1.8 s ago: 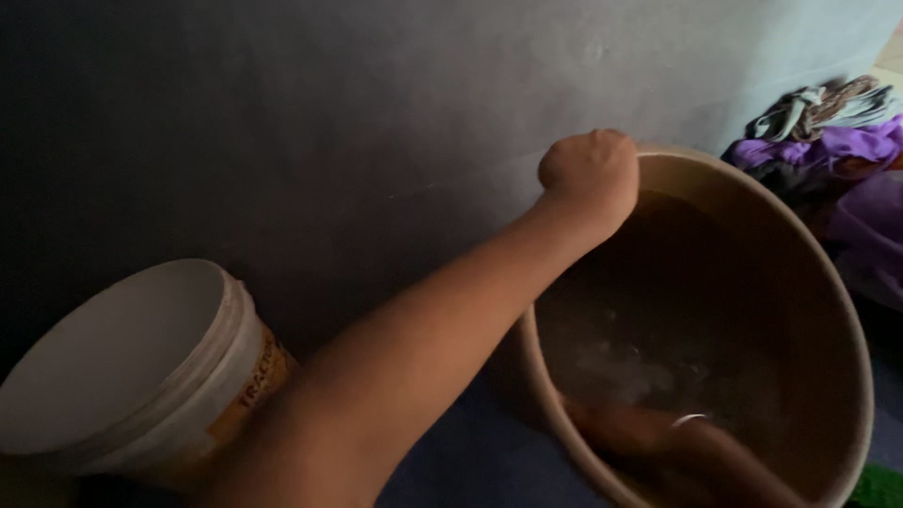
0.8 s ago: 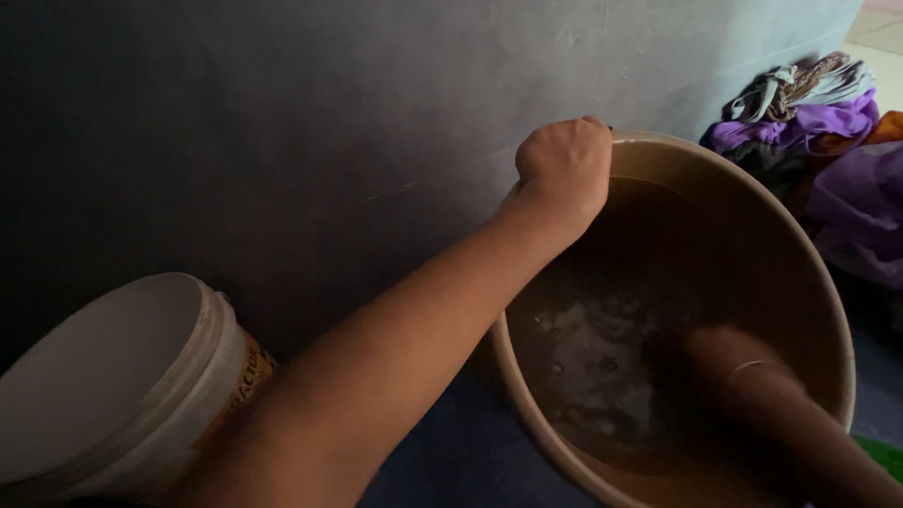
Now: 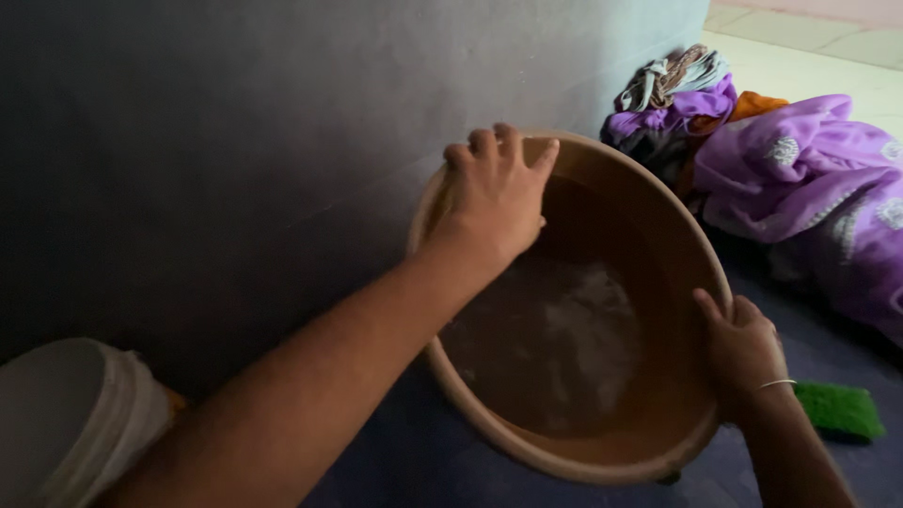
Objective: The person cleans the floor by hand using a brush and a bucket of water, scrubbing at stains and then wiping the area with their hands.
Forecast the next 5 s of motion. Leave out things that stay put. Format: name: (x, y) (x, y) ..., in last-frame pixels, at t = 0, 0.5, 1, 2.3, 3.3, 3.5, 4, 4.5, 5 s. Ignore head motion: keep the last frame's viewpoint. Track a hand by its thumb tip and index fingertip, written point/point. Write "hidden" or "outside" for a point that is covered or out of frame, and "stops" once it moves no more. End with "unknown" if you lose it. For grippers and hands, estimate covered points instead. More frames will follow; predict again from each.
large brown plastic bucket: (571, 308) (588, 325) (601, 321) (609, 332) (619, 346) (618, 344) (591, 335) (447, 272) (436, 275)
left hand: (539, 223)/(549, 143) (607, 339)/(622, 301) (601, 360)/(608, 333) (610, 357)/(612, 313) (608, 253)/(621, 298) (602, 249)/(608, 299) (544, 364)/(539, 330) (493, 339)/(492, 299) (528, 248)/(511, 238)
right hand: (698, 294)/(709, 316) (718, 312)/(729, 325) (731, 315)/(733, 331) (745, 344)/(746, 368) (758, 378)/(745, 392) (756, 384)/(752, 403) (732, 352)/(736, 364) (581, 262)/(601, 277) (565, 237)/(587, 243)

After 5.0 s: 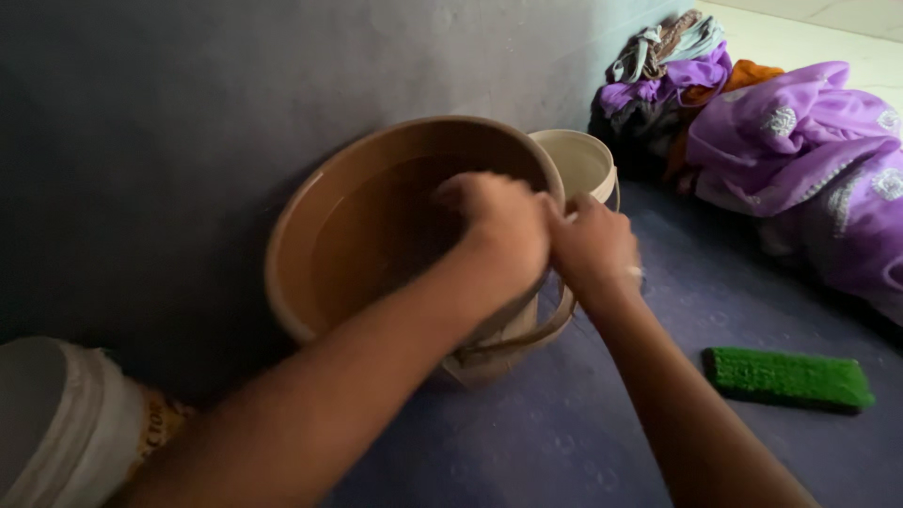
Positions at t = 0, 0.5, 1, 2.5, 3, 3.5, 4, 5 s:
large brown plastic bucket: (420, 251) (412, 267) stops
brown scrub brush with green bristles: (786, 380) (786, 380) (869, 388) (832, 318) (818, 288) (879, 317) (884, 322) (882, 326)
left hand: (511, 221)/(493, 211) (698, 378)/(701, 338) (698, 417)/(712, 372) (715, 372)/(690, 308) (699, 342)/(679, 285) (723, 372)/(721, 312) (748, 403)/(735, 333) (736, 400)/(718, 340)
right hand: (548, 208)/(571, 213) (696, 376)/(710, 333) (820, 445)/(857, 406) (883, 458)/outside (881, 460)/outside (882, 459)/outside outside/(890, 461) (871, 498)/(888, 438)

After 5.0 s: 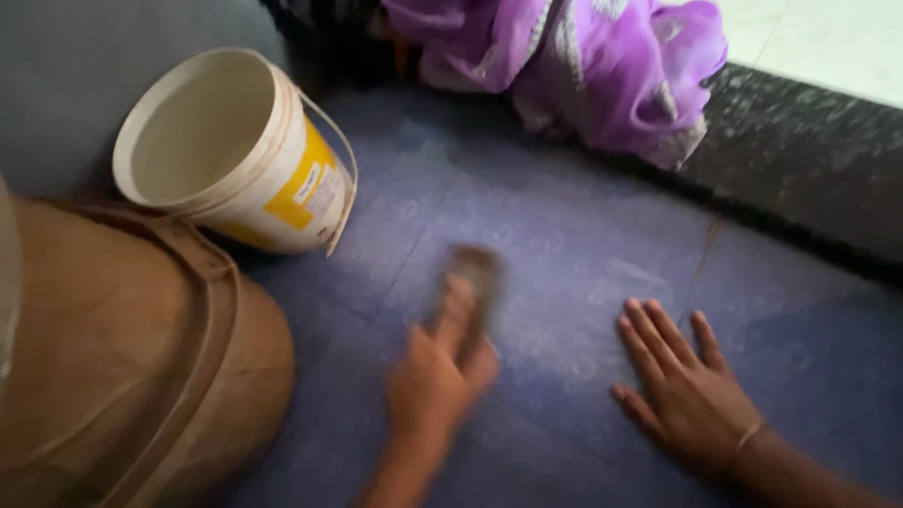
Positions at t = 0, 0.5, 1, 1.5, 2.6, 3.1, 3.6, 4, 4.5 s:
brown scrub brush with green bristles: (467, 299) (460, 273) (395, 273) (382, 265) (411, 266) (415, 261) (422, 264) (415, 250) (417, 251)
left hand: (484, 339)/(452, 276) (482, 316)/(454, 260) (436, 314)/(389, 264) (423, 298)/(377, 256) (442, 310)/(407, 260) (441, 308)/(409, 259) (445, 311)/(414, 261) (438, 298)/(412, 245) (437, 295)/(406, 244)
right hand: (617, 394)/(622, 322) (607, 356)/(603, 281) (601, 351)/(601, 278) (599, 352)/(592, 280) (601, 351)/(592, 283) (601, 349)/(592, 283) (596, 351)/(585, 285) stops

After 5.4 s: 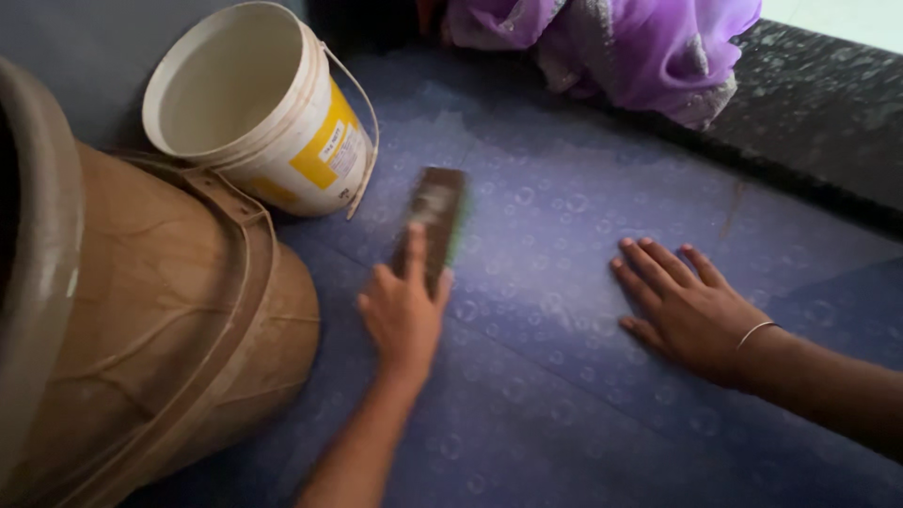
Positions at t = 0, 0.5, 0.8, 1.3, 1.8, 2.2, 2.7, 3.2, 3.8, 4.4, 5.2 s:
brown scrub brush with green bristles: (430, 230) (487, 231) (548, 285) (553, 272) (575, 303) (480, 226) (452, 198) (452, 198) (452, 198) hidden hidden
left hand: (452, 276)/(420, 225) (495, 280)/(470, 227) (533, 339)/(530, 275) (522, 323)/(523, 256) (539, 343)/(543, 280) (497, 276)/(468, 220) (582, 247)/(558, 172) (843, 60)/(834, 50) outside outside outside
right hand: (627, 320)/(611, 256) (629, 324)/(614, 256) (630, 325)/(615, 255) (633, 326)/(614, 258) (638, 326)/(619, 262) (643, 329)/(618, 259) (654, 255)/(643, 198) (835, 89)/(860, 15) (830, 49)/outside outside outside

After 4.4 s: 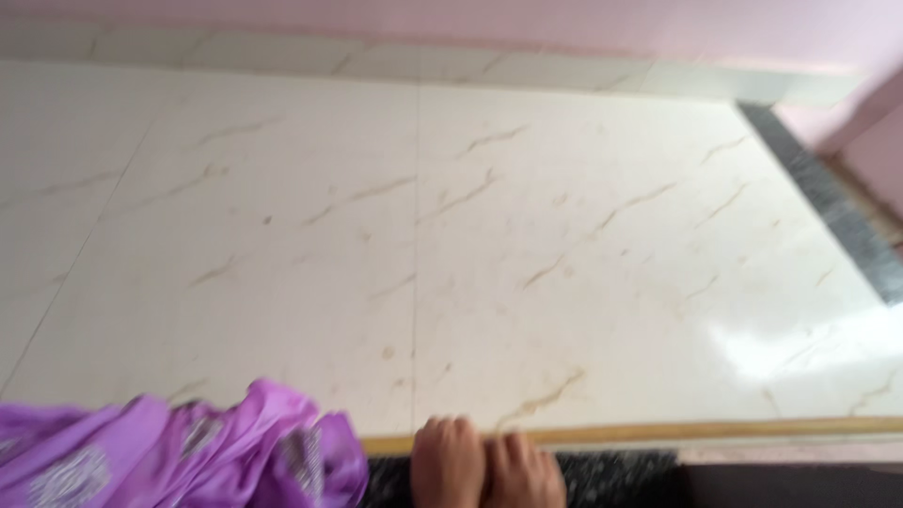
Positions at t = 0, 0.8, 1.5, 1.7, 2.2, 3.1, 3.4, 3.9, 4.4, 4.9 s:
left hand: (473, 432)/(466, 425) (558, 372)/(544, 311) (560, 386)/(545, 313) (559, 394)/(536, 319) (555, 402)/(515, 331) (551, 402)/(507, 335) (551, 403)/(508, 334) (551, 393)/(503, 334) (509, 376)/(486, 332) outside
right hand: (487, 462)/(489, 439) (576, 402)/(619, 365) (571, 403)/(599, 354) (572, 403)/(600, 357) (573, 419)/(594, 365) (568, 418)/(587, 373) (564, 423)/(576, 374) (563, 416)/(568, 371) (531, 420)/(534, 367) outside

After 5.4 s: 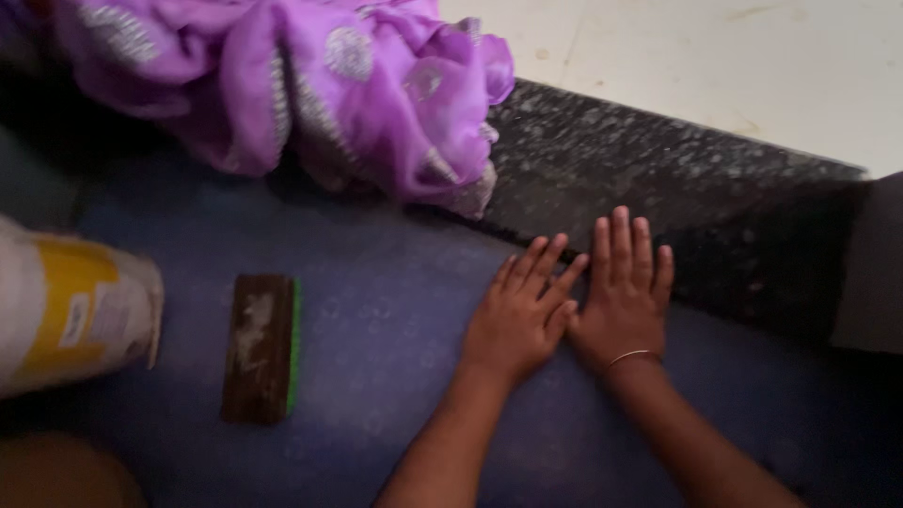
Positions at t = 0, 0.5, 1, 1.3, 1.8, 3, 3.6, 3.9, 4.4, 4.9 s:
brown scrub brush with green bristles: (261, 347) (261, 347) (273, 342) (418, 464) (372, 466) (307, 419) (207, 382) (370, 477) (350, 435) (216, 357)
left hand: (572, 304)/(581, 255) (540, 330)/(543, 281) (264, 417)/(229, 382) outside/(362, 503) outside/(319, 504) (295, 507)/(247, 473) (205, 451)/(149, 426) outside outside/(293, 502) (219, 434)/(163, 401)
right hand: (572, 295)/(609, 221) (549, 305)/(576, 239) (406, 462)/(425, 417) (442, 483)/(457, 452) outside/(427, 498) (395, 502)/(419, 479) outside/(412, 482) outside/(419, 469) stops

